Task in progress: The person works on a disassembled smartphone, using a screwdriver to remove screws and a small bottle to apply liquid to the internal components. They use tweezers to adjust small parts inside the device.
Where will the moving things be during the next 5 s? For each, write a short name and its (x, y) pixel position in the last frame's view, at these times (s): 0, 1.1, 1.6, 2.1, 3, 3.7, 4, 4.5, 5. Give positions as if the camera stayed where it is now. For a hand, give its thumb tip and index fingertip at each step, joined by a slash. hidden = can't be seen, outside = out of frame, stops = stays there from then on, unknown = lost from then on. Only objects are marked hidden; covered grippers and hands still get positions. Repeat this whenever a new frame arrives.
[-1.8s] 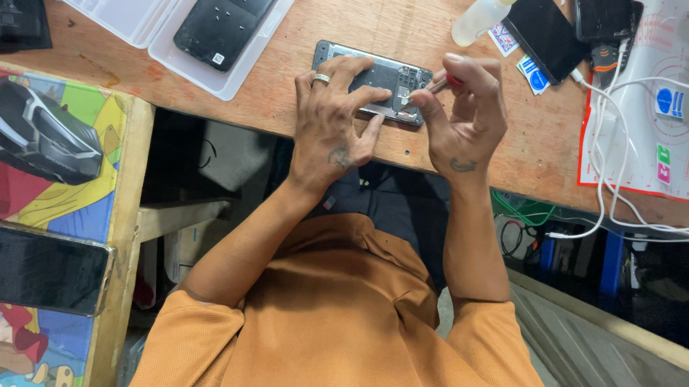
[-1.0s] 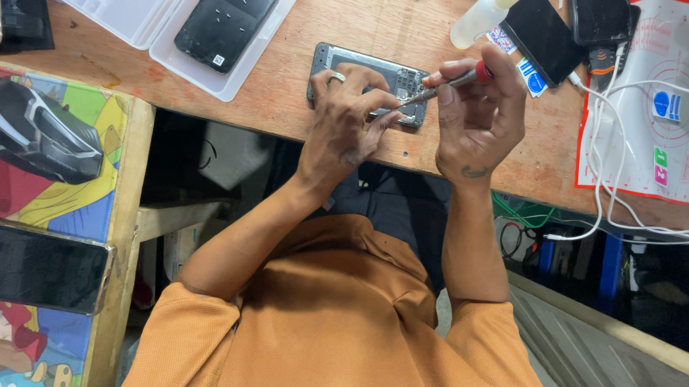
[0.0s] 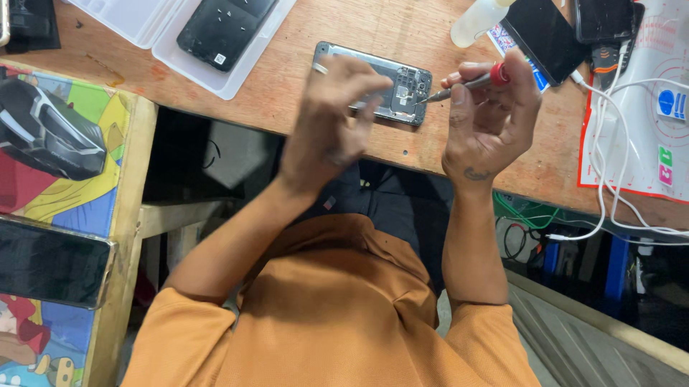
red-capped precision screwdriver: (469, 86) (449, 94) (441, 94) (451, 94) (452, 92) (458, 90) (456, 91) (455, 95) (455, 97)
left hand: (379, 94)/(389, 83) (401, 124)/(404, 77) (400, 123)/(405, 77) (402, 124)/(406, 83) (402, 124)/(405, 87) (405, 129)/(407, 94) stops
right hand: (457, 86)/(510, 60) (436, 94)/(472, 61) (429, 107)/(455, 71) (447, 92)/(481, 61) (433, 103)/(477, 63) (444, 94)/(489, 59) (444, 96)/(485, 64) stops

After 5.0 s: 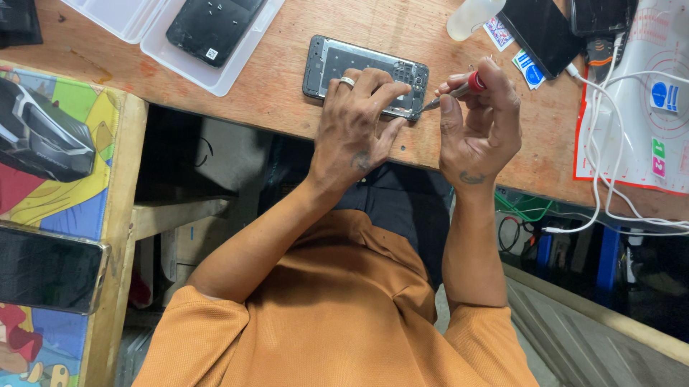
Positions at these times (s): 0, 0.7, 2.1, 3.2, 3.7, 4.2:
red-capped precision screwdriver: (454, 94) (449, 98) (454, 98) (451, 95) (472, 89) (453, 79)
right hand: (442, 97)/(486, 64) (437, 101)/(476, 68) (440, 100)/(485, 75) (445, 101)/(484, 70) (470, 95)/(518, 63) (458, 89)/(482, 86)

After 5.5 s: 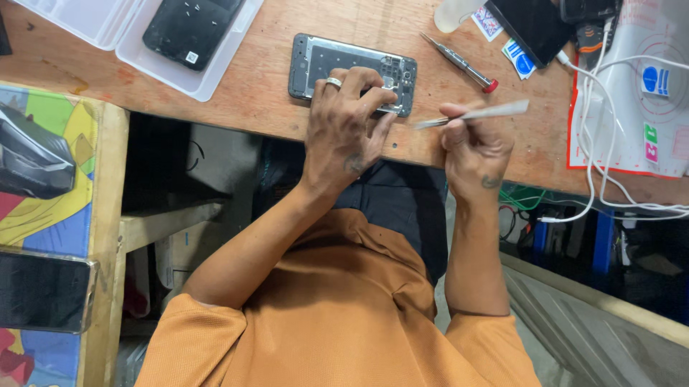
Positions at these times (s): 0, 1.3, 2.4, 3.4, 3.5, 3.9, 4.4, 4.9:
metal tweezers: (472, 115) (458, 127) (462, 112) (461, 115) (460, 115) (452, 128) (430, 153) (419, 156)
right hand: (456, 121)/(452, 111) (442, 122)/(450, 122) (458, 108)/(452, 103) (450, 114)/(448, 108) (449, 115)/(447, 108) (436, 124)/(439, 121) (418, 138)/(427, 141) (410, 142)/(417, 146)

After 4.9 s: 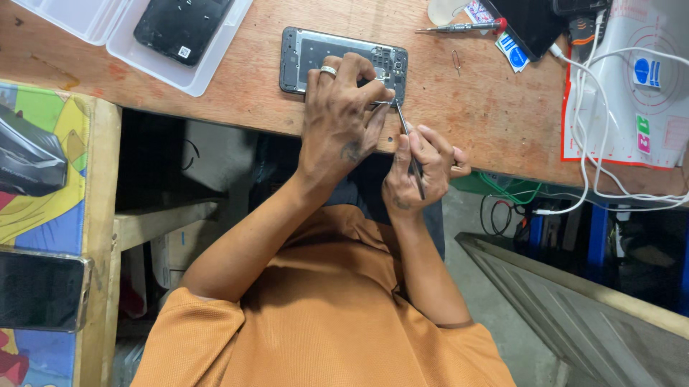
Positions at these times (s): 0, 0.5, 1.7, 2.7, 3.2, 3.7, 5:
red-capped precision screwdriver: (464, 27) (464, 27) (464, 27) (455, 29) (468, 49) (420, 87) (385, 61)
metal tweezers: (410, 148) (422, 157) (458, 117) (447, 87) stops
left hand: (388, 108)/(386, 98) (390, 105)/(401, 96) (190, 8)/outside (393, 137)/(376, 57) (384, 113)/(366, 48) (386, 117)/(364, 50) (387, 118)/(365, 51)
right hand: (402, 135)/(408, 139) (413, 142)/(419, 144) (464, 111)/(473, 96) (473, 46)/(472, 19) (464, 59)/(477, 47) (412, 92)/(412, 81) (370, 71)/(385, 26)

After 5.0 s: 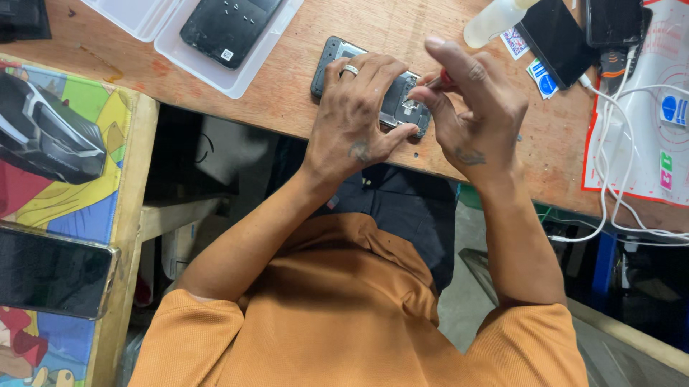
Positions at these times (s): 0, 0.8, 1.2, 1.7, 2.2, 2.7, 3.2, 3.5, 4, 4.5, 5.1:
red-capped precision screwdriver: (434, 84) (432, 71) (434, 80) (440, 74) (445, 78) (448, 74) (461, 76) (490, 72) (486, 73) (470, 81) (465, 81)
left hand: (418, 134)/(404, 67) (422, 136)/(404, 69) (422, 135)/(402, 69) (422, 135)/(405, 68) (418, 135)/(405, 70) (420, 135)/(403, 69) (407, 106)/(400, 102) (330, 51)/(325, 33) (288, 9)/(293, 12) (423, 136)/(415, 80) (422, 134)/(414, 80)
right hand: (409, 88)/(434, 47) (419, 87)/(453, 44) (414, 92)/(458, 50) (424, 82)/(464, 44) (418, 89)/(470, 47) (428, 86)/(480, 46) (444, 82)/(512, 49) (469, 76)/(552, 42) (463, 80)/(537, 48) (448, 89)/(502, 54) (445, 88)/(494, 53)

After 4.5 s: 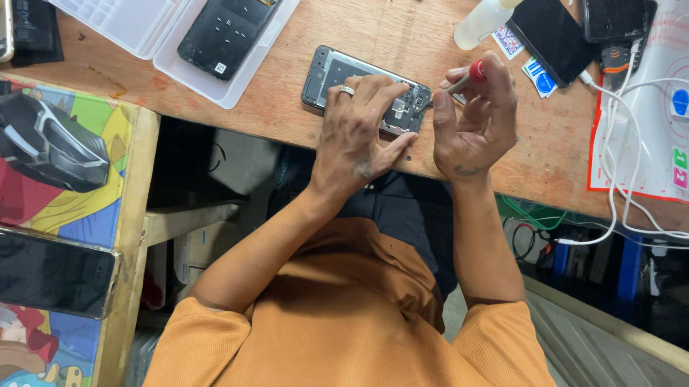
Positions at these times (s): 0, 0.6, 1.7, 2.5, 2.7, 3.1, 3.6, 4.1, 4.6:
red-capped precision screwdriver: (458, 86) (453, 86) (443, 93) (445, 97) (450, 92) (445, 98) (450, 97) (469, 97) (484, 97)
left hand: (415, 141)/(405, 86) (415, 139)/(404, 86) (413, 140)/(401, 88) (413, 139)/(403, 89) (414, 139)/(403, 89) (414, 140)/(404, 90) (414, 141)/(403, 90) (413, 134)/(407, 101) (289, 32)/(290, 28)
right hand: (439, 94)/(489, 59) (436, 93)/(481, 58) (433, 113)/(468, 72) (426, 112)/(471, 79) (438, 104)/(480, 67) (439, 112)/(480, 76) (429, 104)/(479, 67) (448, 107)/(514, 74) (471, 101)/(547, 78)

